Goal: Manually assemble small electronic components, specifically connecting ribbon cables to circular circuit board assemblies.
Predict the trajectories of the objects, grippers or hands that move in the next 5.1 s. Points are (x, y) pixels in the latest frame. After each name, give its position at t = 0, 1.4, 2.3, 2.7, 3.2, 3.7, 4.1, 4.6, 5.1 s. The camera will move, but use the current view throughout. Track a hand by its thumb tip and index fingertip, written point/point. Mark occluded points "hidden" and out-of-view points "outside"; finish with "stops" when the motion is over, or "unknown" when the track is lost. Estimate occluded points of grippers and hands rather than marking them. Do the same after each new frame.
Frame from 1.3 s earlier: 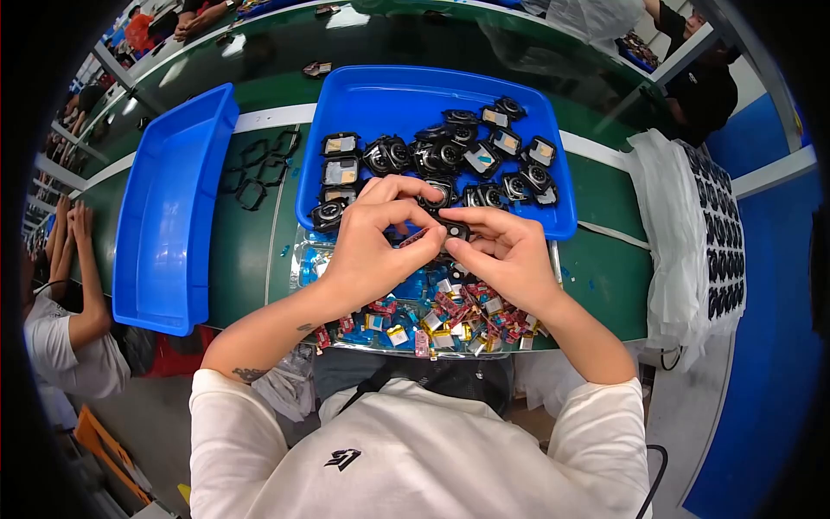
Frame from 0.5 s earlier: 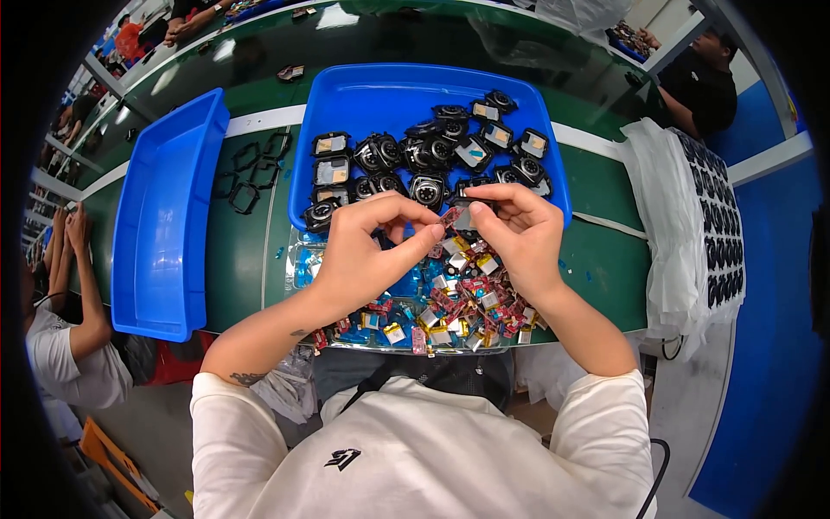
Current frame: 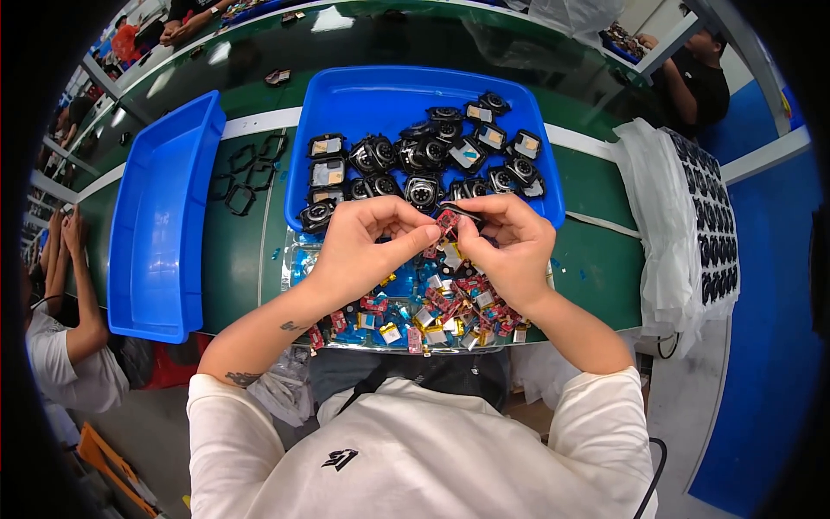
black watch case with screen: (463, 215) (416, 61) (349, 55) stops
red circuit board with battery: (447, 224) (411, 63) (355, 52) stops
red circuit board with battery: hidden hidden (441, 212) (434, 226) (440, 228) (423, 225) (407, 223) (391, 217) (400, 245)
black watch case with screen: (467, 156) (467, 156) (467, 156) (467, 156) (467, 156) (467, 156) (467, 156) (458, 159) (475, 177)
left hand: (434, 231)/(431, 229) (343, 146)/(359, 129) (434, 229)/(429, 213) (424, 225)/(415, 204) (425, 230)/(416, 220) (431, 235)/(429, 223) (429, 229)/(430, 219) (399, 239)/(417, 232) (403, 282)/(429, 276)
right hand: (457, 221)/(459, 202) (434, 58)/(425, 52) (450, 219)/(448, 198) (448, 228)/(440, 217) (451, 237)/(455, 222) (457, 222)/(448, 211) (447, 233)/(439, 210) (461, 149)/(465, 136) (492, 168)/(489, 154)

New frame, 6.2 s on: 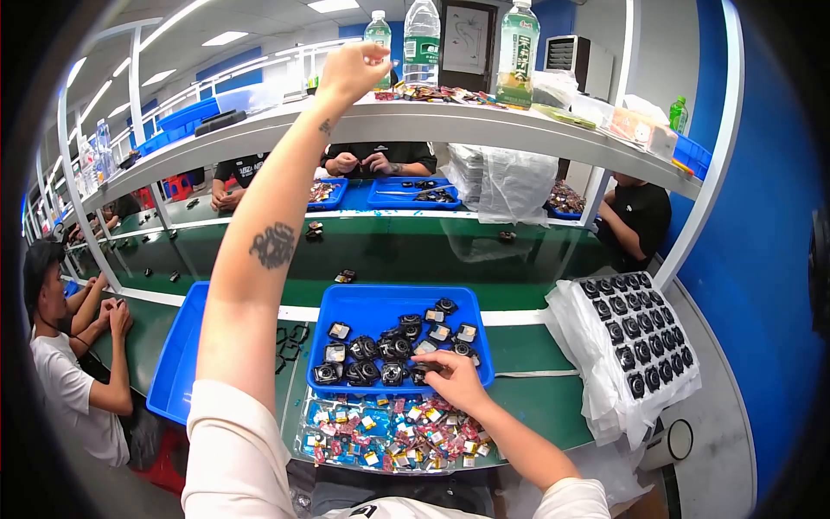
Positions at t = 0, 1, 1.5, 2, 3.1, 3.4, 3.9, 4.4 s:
black watch case with screen: (427, 366) (394, 404) (433, 388) (431, 398) (431, 402) (433, 396) (426, 397) (426, 394)
red circuit board with battery: hidden (348, 411) (386, 401) (389, 399) (405, 399) (407, 399) (382, 401) (386, 403)
left hand: (388, 62)/(388, 55) (347, 407)/(341, 402) (378, 391)/(373, 395) (384, 389)/(388, 389) (393, 400)/(388, 396) (399, 406)/(390, 401) (393, 409)/(394, 406) (392, 408)/(393, 406)
right hand: (425, 371)/(416, 356) (405, 403)/(402, 393) (409, 406)/(405, 381) (403, 403)/(403, 394) (419, 398)/(422, 397) (418, 402)/(417, 393) (406, 409)/(406, 398) (409, 401)/(405, 384)

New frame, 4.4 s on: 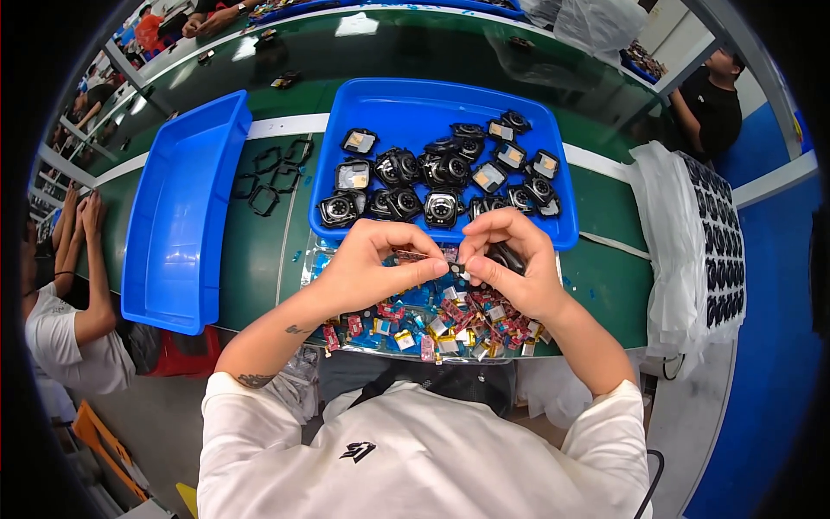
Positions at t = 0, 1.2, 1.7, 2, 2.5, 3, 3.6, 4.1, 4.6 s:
black watch case with screen: (506, 257) (497, 255) (491, 243) (464, 251) (445, 262) (445, 265) (451, 248) (460, 239) (450, 241)
red circuit board with battery: (432, 259) (427, 257) (419, 236) (415, 247) (411, 258) (407, 257) (423, 249) (445, 250) (440, 244)
left hand: (440, 268)/(440, 263) (440, 267)/(436, 263) (426, 242)/(425, 242) (432, 253)/(431, 249) (433, 259)/(431, 258) (433, 258)/(431, 260) (438, 257)/(441, 242) (439, 265)/(439, 252) (436, 248)/(431, 235)
right hand: (471, 261)/(466, 232) (462, 260)/(463, 248) (472, 270)/(461, 221) (458, 265)/(450, 222) (448, 269)/(436, 242) (447, 270)/(436, 244) (468, 241)/(457, 215) (469, 244)/(466, 226) (458, 254)/(460, 234)

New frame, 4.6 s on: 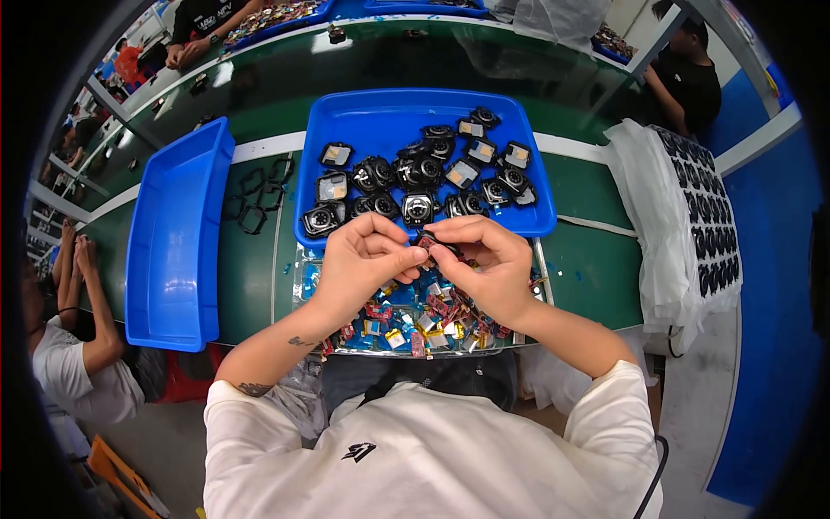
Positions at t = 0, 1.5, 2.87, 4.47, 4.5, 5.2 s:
black watch case with screen: (438, 243) (327, 82) stops
red circuit board with battery: (425, 247) (327, 86) stops
black watch case with screen: hidden hidden hidden (433, 179) (434, 179) (468, 147)
left hand: (416, 249)/(411, 238) (467, 200)/(463, 188) (563, 245)/(563, 229) (351, 316)/(348, 308) (346, 321)/(343, 314) unknown
right hand: (437, 252)/(437, 234) (593, 176)/(581, 172) (603, 194)/(596, 190) (425, 189)/(444, 178) (425, 187)/(444, 176) (444, 143)/(470, 147)

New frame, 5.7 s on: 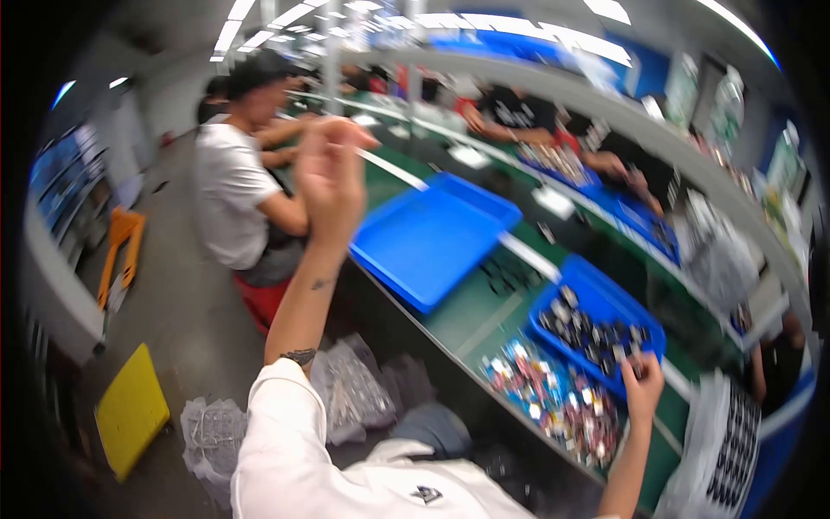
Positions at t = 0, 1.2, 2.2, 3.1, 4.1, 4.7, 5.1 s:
black watch case with screen: (635, 362) (581, 398) (584, 389) stops
red circuit board with battery: hidden (526, 368) (543, 352) (563, 378) (550, 368) (551, 367) (554, 379)
left hand: (362, 127)/(365, 126) (521, 373)/(527, 363) (542, 346)/(542, 340) (557, 379)/(563, 374) (544, 370)/(550, 365) (545, 366)/(548, 363) (548, 378)/(554, 370)
right hand: (624, 363)/(633, 366) (569, 397)/(583, 386) (663, 409)/(664, 404) (607, 492)/(620, 479) (714, 458)/(720, 454) (557, 423)/(563, 421) (550, 425)/(556, 422)

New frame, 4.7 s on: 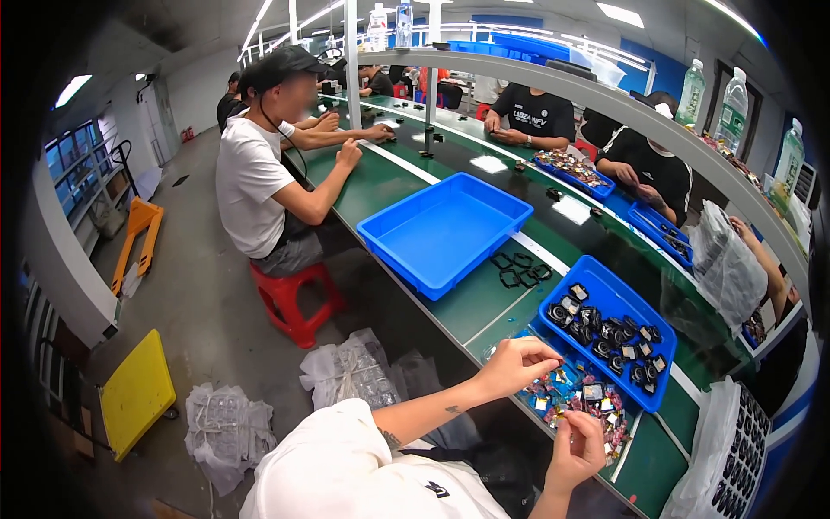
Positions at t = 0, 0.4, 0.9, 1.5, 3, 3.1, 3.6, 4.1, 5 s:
red circuit board with battery: (560, 365) (562, 376) (525, 349) (552, 344) (575, 382) (571, 374) (570, 376) (577, 385) (586, 373)
left hand: (554, 363)/(558, 360) (556, 374)/(562, 367) (517, 349)/(522, 342) (544, 344)/(552, 336) (567, 381)/(564, 375) (566, 379)/(563, 373) (570, 381)/(574, 374) (576, 385)/(578, 381) (583, 361)/(585, 357)

